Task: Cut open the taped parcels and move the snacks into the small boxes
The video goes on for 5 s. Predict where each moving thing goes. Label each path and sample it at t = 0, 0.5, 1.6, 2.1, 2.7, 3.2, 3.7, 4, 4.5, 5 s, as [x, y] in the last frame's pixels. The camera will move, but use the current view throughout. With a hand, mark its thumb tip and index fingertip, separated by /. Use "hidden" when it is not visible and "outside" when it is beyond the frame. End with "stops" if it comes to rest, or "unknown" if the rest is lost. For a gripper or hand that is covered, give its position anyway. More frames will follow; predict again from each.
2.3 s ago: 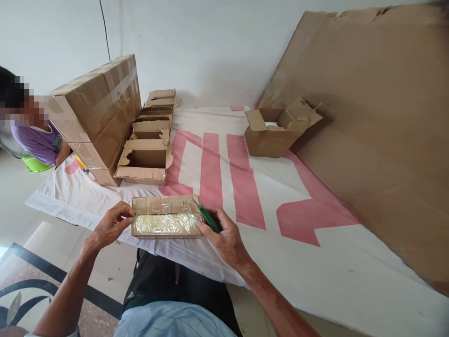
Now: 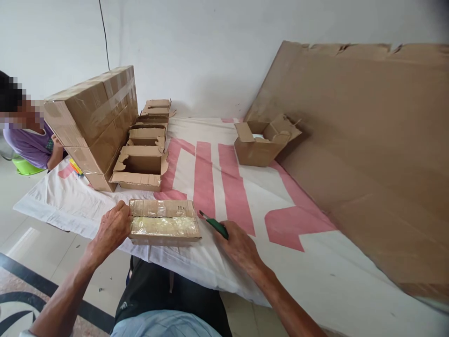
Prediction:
small cardboard parcel with yellowish tape: [163, 222] [166, 223] [166, 221] [168, 226] [166, 227] [166, 224] [173, 222] [173, 221] [175, 217] [175, 217]
green utility knife: [215, 226] [213, 227] [208, 226] [193, 212] [157, 211] [155, 209] [205, 209] [236, 207] [254, 219] [257, 236]
left hand: [127, 215]/[128, 222] [128, 215]/[128, 216] [146, 226]/[148, 211] [143, 229]/[148, 212] [145, 226]/[148, 212] [142, 224]/[147, 209] [143, 225]/[154, 210] [145, 224]/[154, 209] [149, 226]/[154, 199] [151, 223]/[155, 196]
right hand: [216, 229]/[219, 232] [212, 229]/[211, 226] [211, 221]/[202, 222] [193, 217]/[184, 214] [162, 211]/[159, 216] [161, 203]/[163, 208] [214, 206]/[222, 215] [244, 207]/[239, 214] [257, 223]/[249, 217] [250, 235]/[245, 226]

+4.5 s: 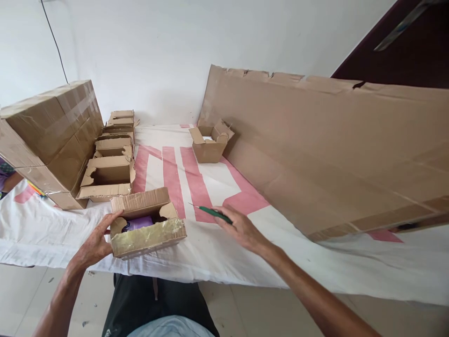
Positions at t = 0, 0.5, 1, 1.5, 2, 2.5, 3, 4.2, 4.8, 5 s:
small cardboard parcel with yellowish tape: [147, 226] [148, 226] [146, 228] [144, 233] [143, 238] [142, 232] [145, 235] stops
green utility knife: [213, 213] [218, 228] [224, 247] stops
purple soft packet: [140, 224] [140, 224] [140, 224] [140, 224] [140, 224] [140, 224] [140, 224] [140, 224] [136, 235] [135, 235]
left hand: [124, 241]/[125, 212] [125, 238]/[126, 209] [127, 236]/[124, 210] [125, 241]/[125, 214] [124, 240]/[126, 216] [127, 237]/[127, 214] [129, 241]/[127, 213] [114, 237]/[119, 224] [134, 257]/[120, 216] [135, 257]/[120, 216]
right hand: [215, 217]/[209, 212] [212, 229]/[208, 221] [184, 240]/[181, 241] [142, 230]/[142, 232] [119, 218]/[118, 220] [149, 240]/[158, 255] [150, 268]/[159, 272] [173, 221]/[177, 225] [150, 230]/[157, 231] [147, 229]/[156, 234]

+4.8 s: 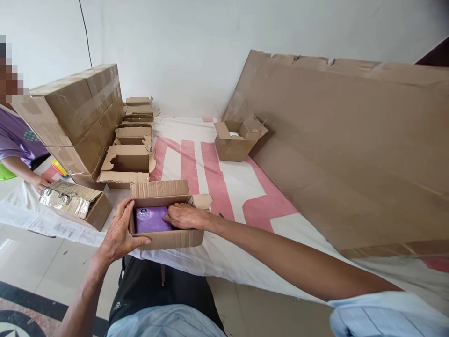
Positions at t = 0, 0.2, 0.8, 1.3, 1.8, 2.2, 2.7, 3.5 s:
small cardboard parcel with yellowish tape: [166, 219] [167, 218] [167, 221] [172, 228] [167, 218] stops
purple soft packet: [153, 220] [152, 220] [152, 220] [167, 206] [167, 201] [169, 198] [167, 174] [157, 147]
left hand: [149, 240]/[137, 200] [149, 239]/[137, 200] [150, 243]/[136, 199] [150, 229]/[135, 190] [155, 221]/[148, 182] [154, 213]/[148, 177] [153, 190]/[140, 163] [151, 160]/[147, 145]
right hand: [164, 217]/[171, 220] [162, 216]/[170, 222] [168, 210]/[175, 221] [191, 190]/[203, 206] [191, 188]/[194, 203] [193, 187]/[195, 201] [181, 183]/[176, 157] [162, 155]/[161, 139]

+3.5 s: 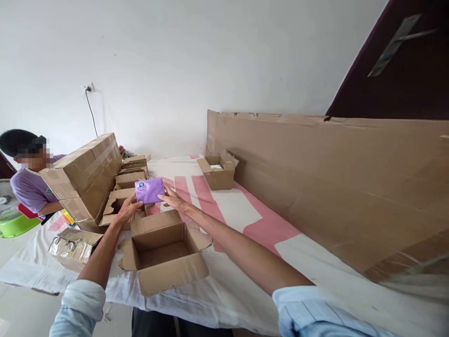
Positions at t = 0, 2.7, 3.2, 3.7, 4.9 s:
purple soft packet: [150, 191] hidden [196, 207] [195, 207] [186, 208]
small open cardboard box: [119, 206] [134, 194] [132, 187] [134, 181] [142, 175]
left hand: [146, 202]/[144, 189] [136, 207]/[134, 208] [133, 197]/[131, 199] [135, 193]/[132, 193] [169, 215]/[176, 205]

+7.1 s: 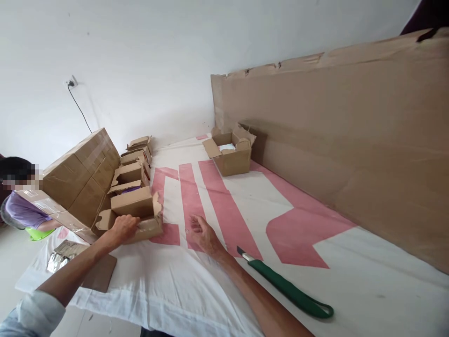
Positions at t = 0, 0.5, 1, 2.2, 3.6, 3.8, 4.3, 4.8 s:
small cardboard parcel with yellowish tape: [141, 227] [125, 202] [124, 202] [122, 211] stops
green utility knife: [287, 286] [287, 286] [287, 286] [287, 286] [246, 269] [216, 268] [205, 270] [194, 253]
taped cardboard parcel with torn seam: [81, 266] [81, 266] [81, 266] [81, 266] [135, 274] [134, 275] [139, 279] [138, 276]
right hand: [186, 229]/[187, 217] [186, 228]/[188, 218] [186, 227]/[187, 218] [191, 238]/[193, 230] [232, 273]/[237, 276] [201, 270]/[205, 276] [187, 273]/[192, 276] [174, 268]/[177, 261]

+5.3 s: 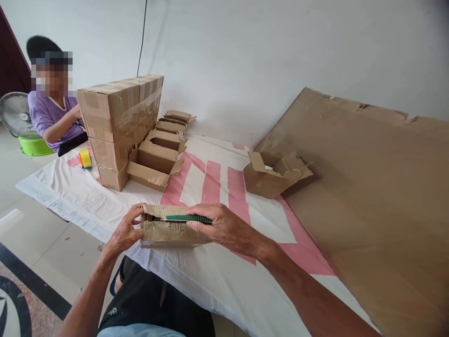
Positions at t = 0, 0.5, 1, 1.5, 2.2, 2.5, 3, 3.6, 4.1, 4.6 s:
green utility knife: [186, 219] [171, 211] [193, 213] [244, 209] [200, 213] [240, 211] [212, 215] [216, 218] [206, 220] [226, 214]
taped cardboard parcel with torn seam: [174, 227] [172, 227] [174, 226] [175, 223] [175, 223] [175, 222] [177, 223] [186, 227] [187, 227] [184, 223]
left hand: [151, 230]/[155, 215] [147, 228]/[155, 213] [145, 227]/[153, 214] [146, 226]/[154, 213] [146, 228]/[156, 212] [147, 225]/[155, 210] [149, 227]/[157, 211] [156, 231]/[166, 217] [157, 230]/[167, 216] [158, 229]/[165, 214]
right hand: [189, 221]/[180, 224] [179, 210]/[182, 218] [199, 210]/[202, 214] [247, 210]/[233, 210] [208, 211]/[204, 217] [247, 209]/[234, 211] [218, 216]/[201, 216] [222, 218]/[212, 217] [216, 217]/[214, 220] [237, 213]/[228, 217]

